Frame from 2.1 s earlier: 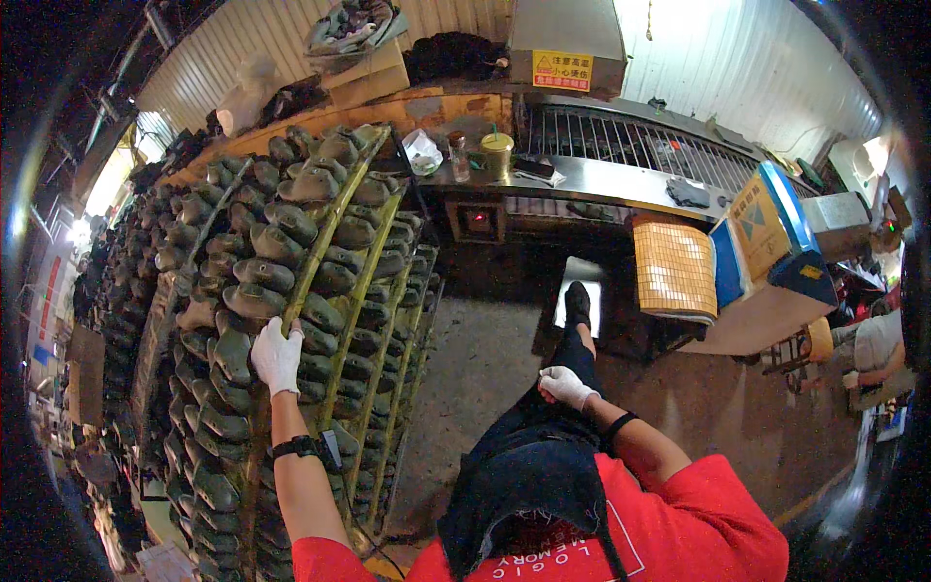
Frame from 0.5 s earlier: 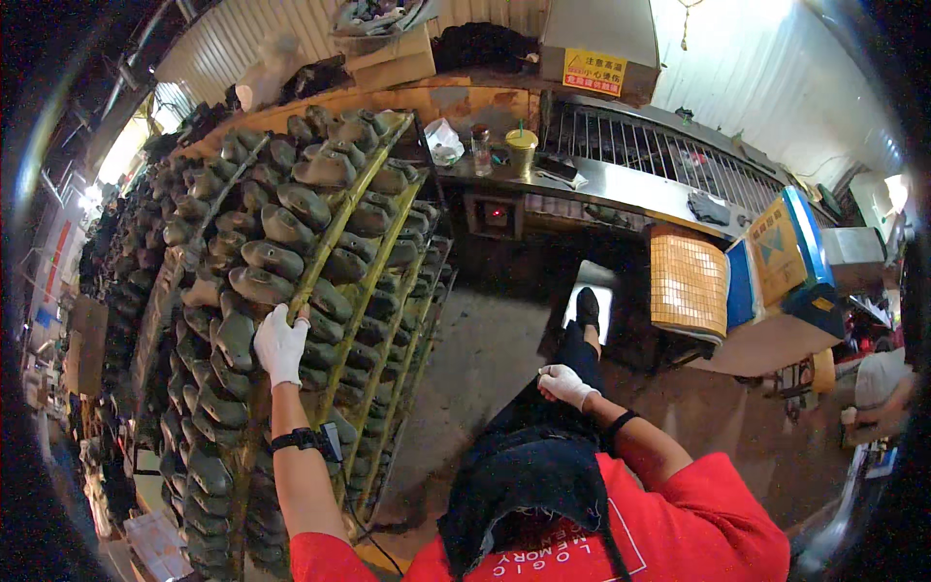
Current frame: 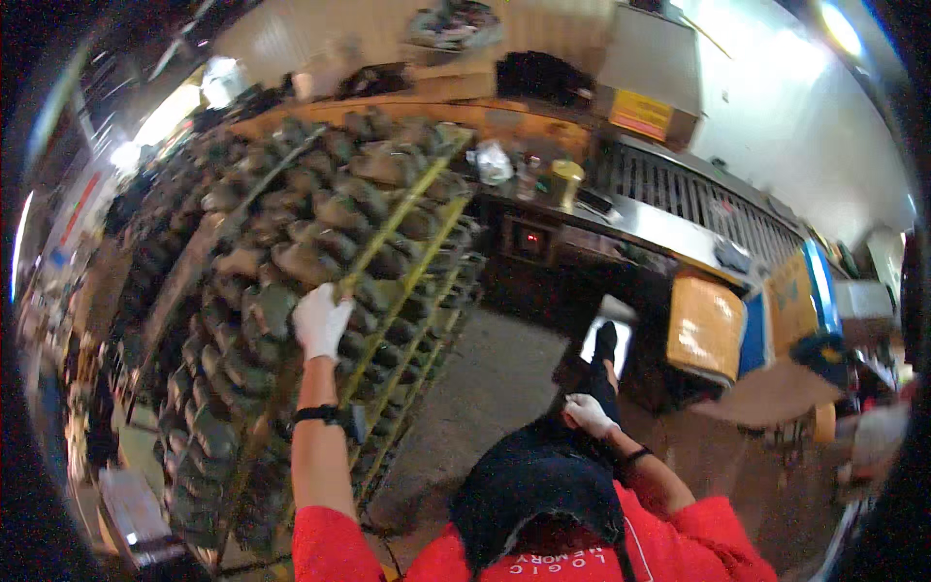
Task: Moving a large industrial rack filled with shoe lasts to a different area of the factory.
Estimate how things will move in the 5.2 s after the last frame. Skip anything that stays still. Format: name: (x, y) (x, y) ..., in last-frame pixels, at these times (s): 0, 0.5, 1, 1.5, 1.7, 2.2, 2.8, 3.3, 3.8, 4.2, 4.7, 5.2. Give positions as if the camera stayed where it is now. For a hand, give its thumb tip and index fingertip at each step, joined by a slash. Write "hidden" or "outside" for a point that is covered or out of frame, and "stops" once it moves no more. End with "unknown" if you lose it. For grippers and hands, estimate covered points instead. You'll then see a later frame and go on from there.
right hand: (566, 404)/(566, 413) (575, 398)/(572, 405) (570, 381)/(567, 388) (564, 378)/(563, 386) (560, 382)/(560, 391) (560, 399)/(558, 406) (559, 403)/(557, 411) (558, 399)/(556, 403) (556, 393)/(554, 401) (557, 397)/(555, 404) (560, 407)/(559, 415) (558, 407)/(557, 412)

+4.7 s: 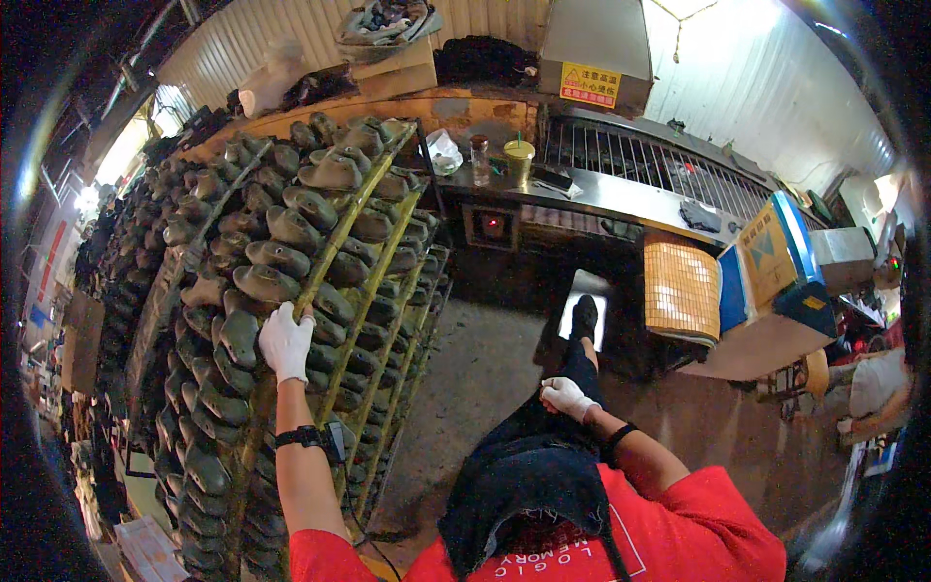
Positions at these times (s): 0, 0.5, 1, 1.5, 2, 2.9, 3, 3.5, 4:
right hand: (542, 391)/(542, 398) (540, 391)/(540, 396) (540, 385)/(539, 390) (535, 375)/(535, 380) (537, 377)/(536, 384) (554, 403)/(554, 410) (555, 404)/(554, 412) (556, 408)/(556, 412) (562, 401)/(561, 407)

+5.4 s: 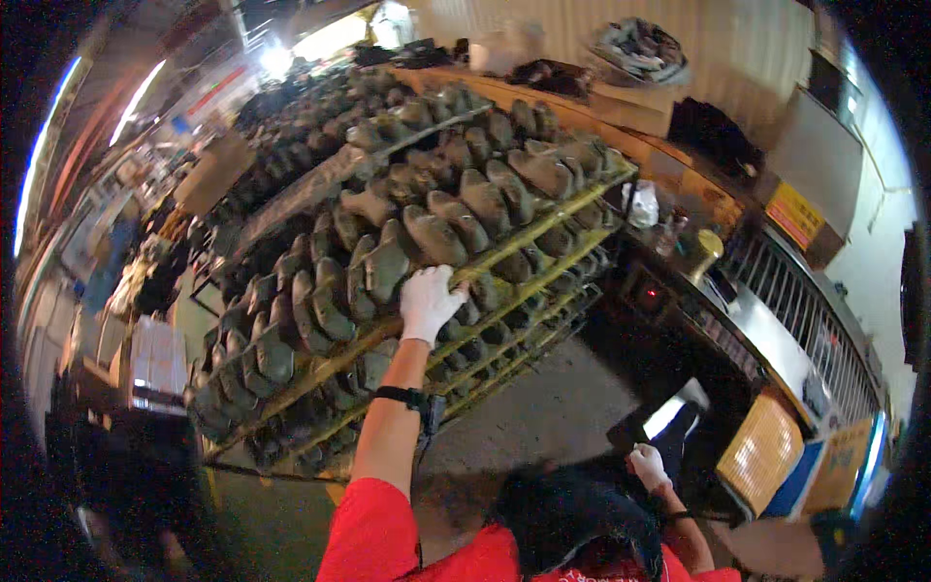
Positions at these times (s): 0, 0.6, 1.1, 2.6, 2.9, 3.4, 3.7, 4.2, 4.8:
right hand: (631, 450)/(628, 455) (631, 454)/(628, 460) (612, 473)/(609, 474) (613, 470)/(614, 467) (610, 467)/(613, 461) (605, 465)/(607, 459) (608, 463)/(606, 464) (609, 459)/(608, 460) (606, 463)/(604, 466)

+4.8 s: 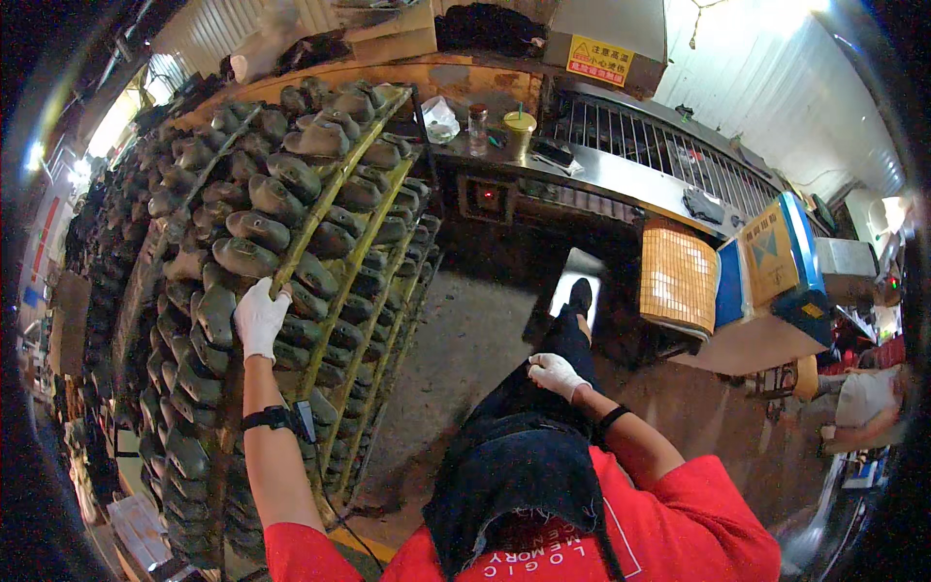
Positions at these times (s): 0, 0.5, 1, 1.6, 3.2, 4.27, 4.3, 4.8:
left hand: (286, 291)/(266, 279) (286, 288)/(266, 277) (288, 287)/(267, 278) (289, 286)/(272, 285) (280, 283)/(262, 274) (464, 484)/(460, 490) (468, 476)/(464, 483) (493, 446)/(487, 446)
right hand: (531, 369)/(531, 372) (533, 378)/(530, 377) (538, 377)/(537, 382) (537, 367)/(533, 364) (576, 406)/(574, 404) (638, 521)/(640, 518) (641, 508)/(643, 506) (626, 402)/(626, 409)

